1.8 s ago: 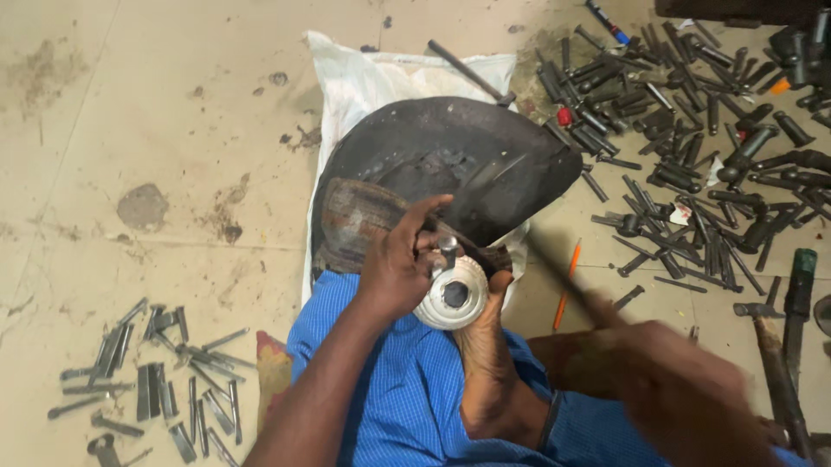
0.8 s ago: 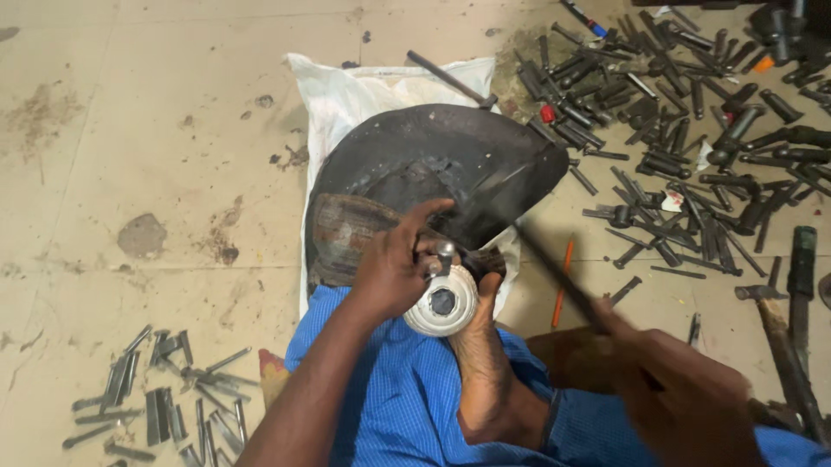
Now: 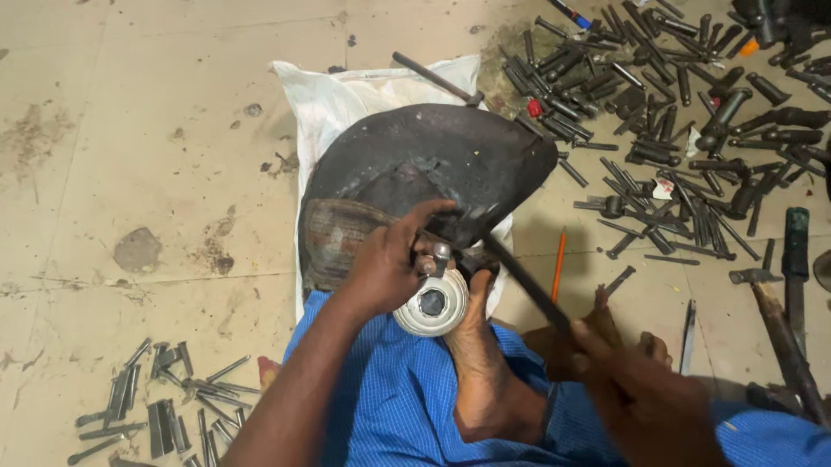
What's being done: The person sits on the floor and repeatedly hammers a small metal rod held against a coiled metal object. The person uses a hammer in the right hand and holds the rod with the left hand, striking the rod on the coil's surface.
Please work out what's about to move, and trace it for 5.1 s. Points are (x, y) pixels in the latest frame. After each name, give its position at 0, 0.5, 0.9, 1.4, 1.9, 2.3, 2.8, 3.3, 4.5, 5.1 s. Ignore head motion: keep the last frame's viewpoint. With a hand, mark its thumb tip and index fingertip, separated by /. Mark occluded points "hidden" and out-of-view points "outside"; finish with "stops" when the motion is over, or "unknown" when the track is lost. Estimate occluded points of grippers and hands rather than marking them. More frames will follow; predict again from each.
black-handled hammer: (522, 279) (531, 298) (543, 288) (517, 308) (580, 303) (531, 320) (519, 333) (541, 342) (590, 320) (533, 272)
small metal punch rod: (440, 257) (443, 260) (449, 264) (450, 270) (456, 271) (458, 278) (457, 285) (459, 289) (374, 267) (431, 292)
left hand: (437, 262)/(448, 204) (436, 265)/(458, 204) (436, 269)/(467, 208) (443, 272)/(478, 215) (445, 274)/(487, 219) (441, 279)/(495, 224) (448, 281)/(497, 235) (463, 283)/(500, 251) (374, 276)/(365, 247) (433, 302)/(412, 267)
right hand: (600, 370)/(599, 347) (601, 375)/(610, 337) (586, 386)/(595, 346) (581, 410)/(593, 374) (587, 409)/(606, 372) (580, 411)/(605, 375) (588, 424)/(603, 393) (584, 429)/(600, 400) (592, 385)/(597, 360) (629, 342)/(593, 280)

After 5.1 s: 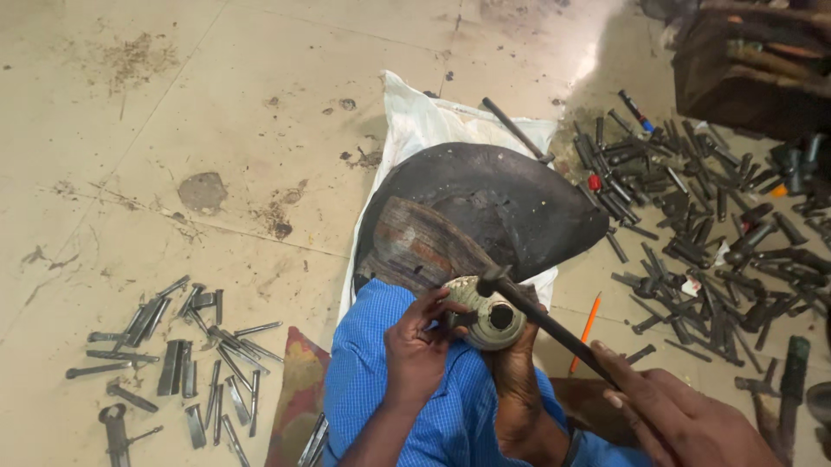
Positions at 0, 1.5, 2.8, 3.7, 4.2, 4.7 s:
black-handled hammer: (552, 327) (522, 303) (580, 274) (597, 271) (563, 246) (532, 295)
small metal punch rod: (454, 317) (472, 311) (500, 285) (512, 277) (453, 292) (499, 276)
left hand: (452, 327)/(445, 287) (483, 308)/(469, 261) (501, 291)/(494, 235) (503, 289)/(524, 228) (448, 290)/(449, 270) (481, 267)/(489, 251)
right hand: (629, 416)/(608, 349) (661, 390)/(585, 306) (681, 337)/(648, 273) (665, 337)/(651, 284) (553, 301)/(541, 283) (503, 335)/(503, 306)

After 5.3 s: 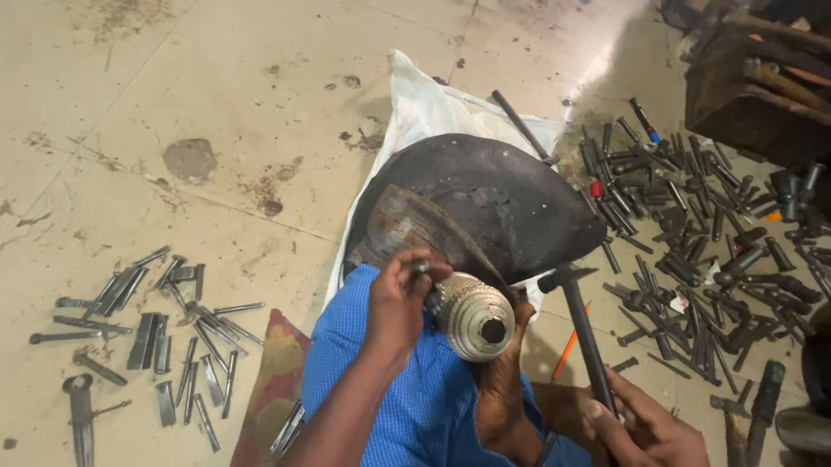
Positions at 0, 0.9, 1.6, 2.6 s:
black-handled hammer: (586, 340) (501, 339) (526, 303) (579, 298)
small metal punch rod: (423, 272) (451, 305) (461, 301) (473, 293)
left hand: (431, 281)/(435, 254) (459, 307)/(453, 279) (471, 309)/(449, 264) (475, 304)/(474, 246)
right hand: (597, 401)/(604, 372) (573, 440)/(540, 352) (610, 420)/(585, 325) (631, 413)/(620, 348)

